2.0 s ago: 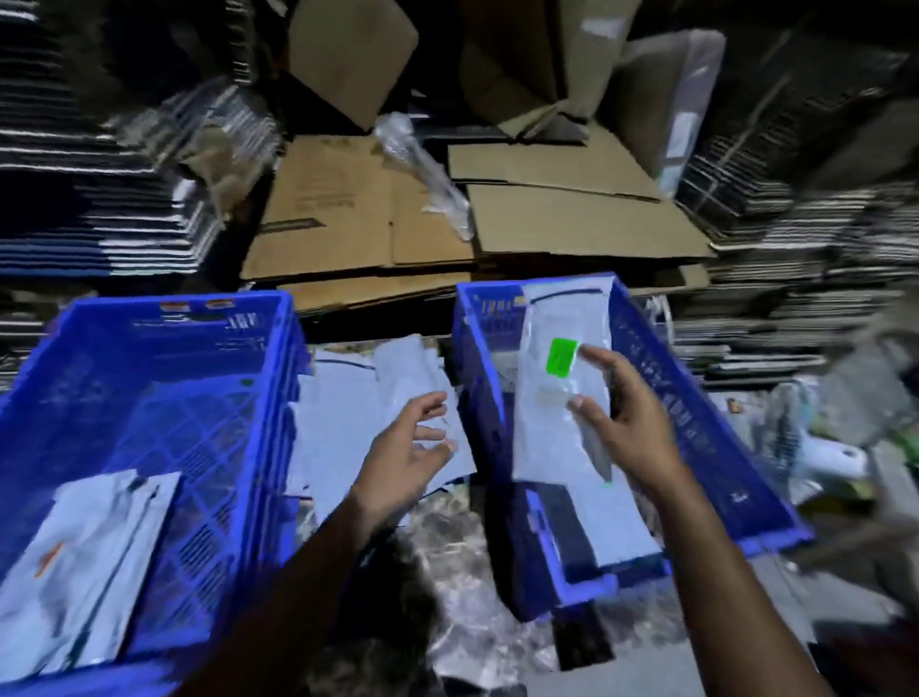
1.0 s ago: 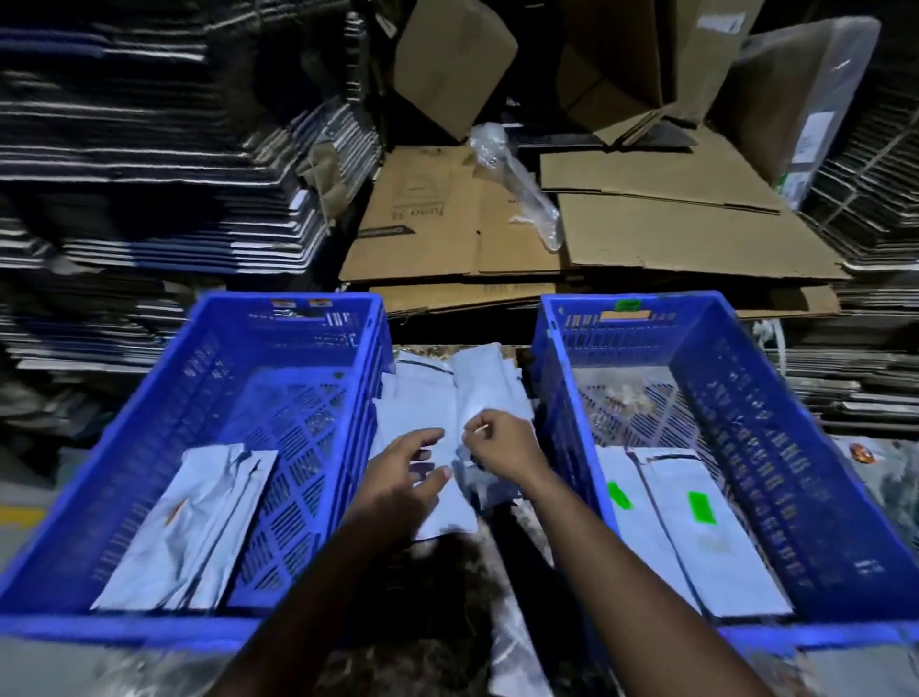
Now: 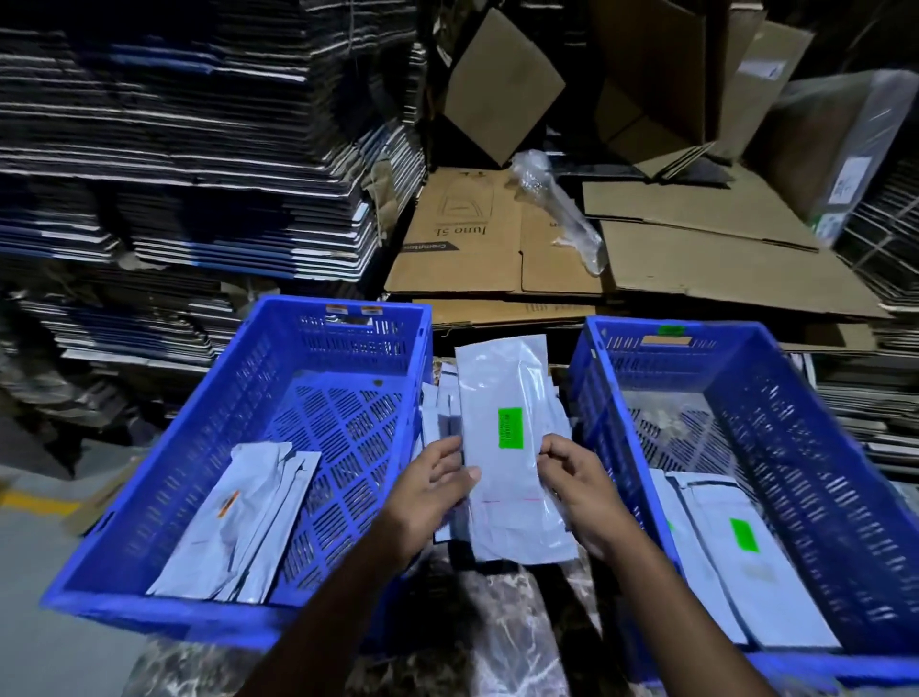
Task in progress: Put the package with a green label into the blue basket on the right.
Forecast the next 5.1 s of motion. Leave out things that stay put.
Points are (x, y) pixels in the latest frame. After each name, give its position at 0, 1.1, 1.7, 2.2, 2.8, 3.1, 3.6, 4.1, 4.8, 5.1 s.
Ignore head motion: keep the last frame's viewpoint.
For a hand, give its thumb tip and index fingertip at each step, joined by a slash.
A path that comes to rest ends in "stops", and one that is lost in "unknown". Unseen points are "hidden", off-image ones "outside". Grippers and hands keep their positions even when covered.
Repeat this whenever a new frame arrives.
white package with green label: (513, 448) (759, 435) (728, 563) (721, 563) (721, 563) (721, 563) (721, 563) (721, 563) hidden hidden
white package with green label: hidden (548, 418) (548, 418) (528, 419) (510, 439) (497, 419) (545, 428) (549, 426) (753, 542) (761, 557)
left hand: (479, 477)/(470, 446) (644, 490)/(643, 458) (682, 528)/(666, 454) (498, 490)/(490, 445) (469, 480)/(462, 444) (437, 414)/(481, 438) (526, 473)/(514, 457) (522, 461)/(509, 410) (683, 526)/(663, 457) (685, 528)/(662, 457)
right hand: (534, 465)/(547, 480) (772, 478)/(777, 430) (736, 501)/(729, 485) (521, 448)/(535, 433) (526, 434)/(530, 429) (559, 432)/(561, 435) (602, 413)/(615, 380) (569, 471)/(607, 388) (778, 581)/(757, 516) (778, 559)/(755, 526)

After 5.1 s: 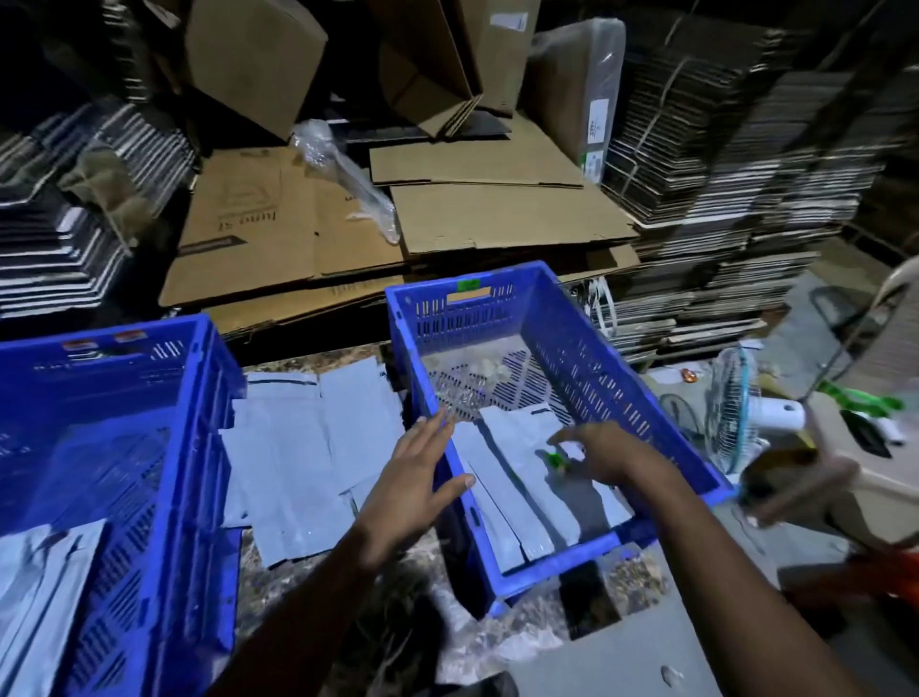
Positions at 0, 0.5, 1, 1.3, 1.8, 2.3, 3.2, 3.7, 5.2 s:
white package with green label: (362, 420) (350, 421) (317, 452) (272, 455) (315, 457) (551, 433) (537, 478) stops
white package with green label: hidden hidden (353, 416) (353, 416) (353, 416) (353, 416) (353, 416) (360, 417) (370, 446)
left hand: (473, 473)/(452, 411) (263, 508)/(256, 466) (213, 529)/(210, 488) (234, 475)/(241, 452) (283, 453)/(283, 428) (449, 450)/(434, 410) (227, 486)/(209, 453) (186, 507)/(188, 469) (354, 453)/(332, 389)
right hand: (566, 468)/(551, 445) (306, 476)/(314, 470) (320, 461)/(325, 464) (310, 469)/(298, 448) (346, 465)/(361, 386) (561, 443)/(563, 396) (328, 459)/(329, 434) (353, 449)/(365, 433) (392, 463)/(400, 380)

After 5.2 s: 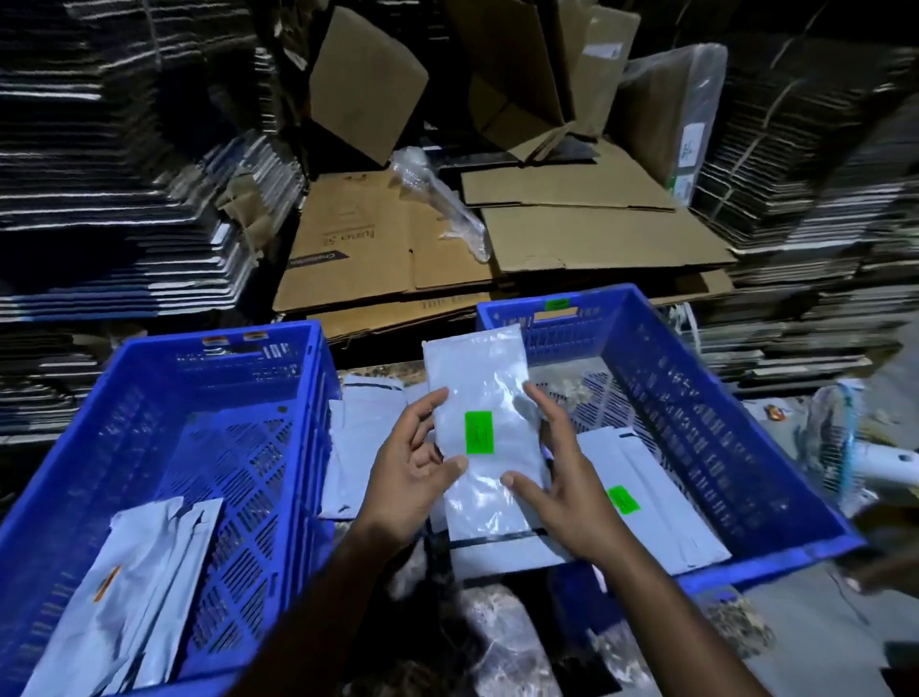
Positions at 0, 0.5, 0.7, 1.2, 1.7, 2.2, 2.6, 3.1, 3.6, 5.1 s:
white package with green label: (491, 451) (649, 478) (626, 503) (618, 511) stops
white package with green label: (368, 438) (368, 438) (368, 438) (368, 438) (375, 458) (387, 454) (411, 475) (602, 413) (637, 485) (595, 483)
white package with green label: hidden (450, 432) (450, 432) (450, 432) (450, 432) (450, 432) (450, 432) (450, 432) (450, 432) (410, 471)
left hand: (468, 457)/(450, 395) (560, 474)/(540, 423) (559, 474)/(541, 423) (349, 470)/(331, 437) (334, 501)/(319, 449) (328, 496)/(332, 462) (382, 472)/(376, 442) (517, 455)/(505, 416) (553, 483)/(537, 422) (382, 465)/(347, 405)
right hand: (506, 470)/(518, 391) (651, 488)/(636, 431) (632, 516)/(628, 488) (434, 459)/(431, 446) (346, 514)/(397, 472) (419, 470)/(412, 476) (452, 503)/(433, 473) (617, 451)/(623, 392) (659, 504)/(654, 483) (439, 477)/(450, 403)

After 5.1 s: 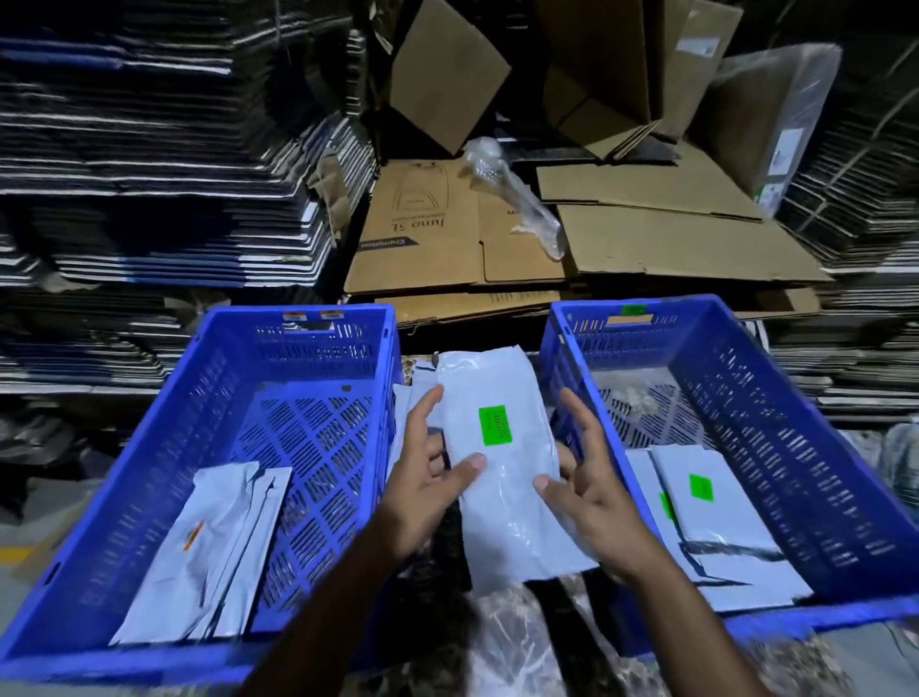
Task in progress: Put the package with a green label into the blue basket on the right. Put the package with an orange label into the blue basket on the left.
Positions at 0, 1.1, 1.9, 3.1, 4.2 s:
white package with green label: (505, 467) (711, 522) (700, 508) stops
white package with orange label: (445, 429) (445, 429) (445, 429) (480, 434) (385, 470)
left hand: (477, 458)/(445, 393) (655, 510)/(632, 443) (407, 464)/(387, 415) (438, 437)/(420, 386) (361, 505)/(345, 444)
right hand: (534, 476)/(550, 403) (720, 535)/(722, 504) (494, 446)/(488, 439) (527, 412)/(539, 436) (445, 472)/(438, 420)

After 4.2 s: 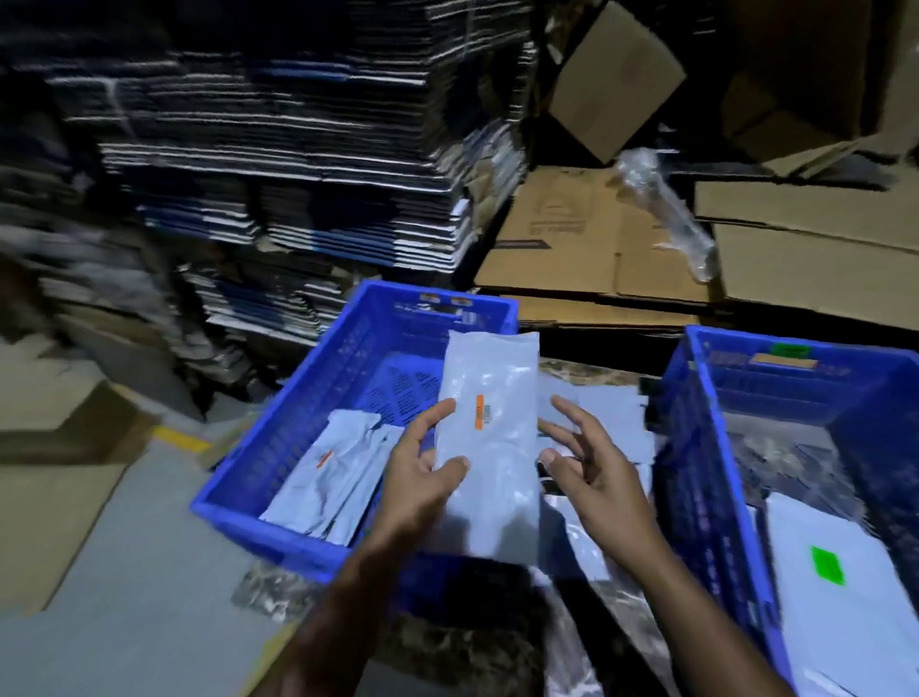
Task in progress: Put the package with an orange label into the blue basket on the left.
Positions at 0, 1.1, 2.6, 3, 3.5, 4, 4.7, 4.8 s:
white package with orange label: (488, 443) (408, 489) (408, 489) (408, 489) hidden hidden hidden hidden
white package with orange label: (577, 535) (543, 496) (635, 491) (514, 446) (390, 468) (411, 485) stops
left hand: (462, 466)/(459, 410) (478, 457)/(479, 427) (577, 472)/(580, 424) (398, 473)/(390, 443) (300, 463)/(276, 432) (396, 450)/(386, 419) (490, 470)/(484, 428) (486, 471)/(482, 432)
right hand: (544, 457)/(547, 408) (550, 508)/(586, 501) (642, 513)/(649, 456) (525, 466)/(542, 398) (396, 487)/(417, 474) (507, 391)/(503, 385) (591, 480)/(589, 459) (590, 464)/(593, 430)

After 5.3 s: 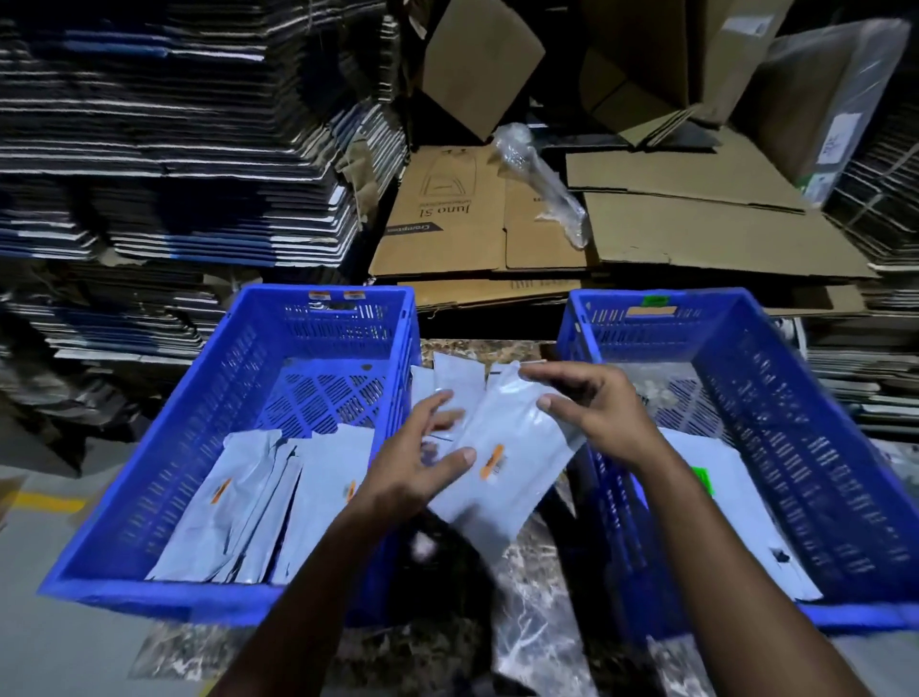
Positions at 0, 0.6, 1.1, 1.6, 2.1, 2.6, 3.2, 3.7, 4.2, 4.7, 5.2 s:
white package with orange label: (503, 457) (473, 441) (300, 478) (316, 498) (316, 498) (316, 498) (316, 498) (316, 498) hidden hidden hidden
white package with orange label: (458, 385) (458, 385) (458, 385) (458, 385) (458, 385) (498, 421) (526, 425) (285, 441) (313, 497) (299, 501) (299, 501)
white package with orange label: hidden hidden (513, 418) (513, 418) (513, 418) (513, 418) (513, 418) (513, 418) (513, 418) (509, 418) (479, 427)
left hand: (473, 457)/(463, 404) (456, 474)/(421, 400) (276, 524)/(284, 456) (371, 470)/(366, 439) (392, 459)/(378, 422) (480, 416)/(469, 386) (504, 440)/(474, 391) (273, 462)/(265, 425) (316, 464)/(310, 437) (405, 453)/(404, 415) (467, 419)/(461, 379)
right hand: (540, 400)/(528, 371) (494, 458)/(489, 414) (352, 511)/(357, 470) (469, 456)/(463, 442) (479, 452)/(469, 423) (545, 359)/(555, 355) (552, 420)/(561, 388) (361, 503)/(367, 462) (407, 467)/(409, 452) (520, 472)/(522, 469) (531, 359)/(544, 386)

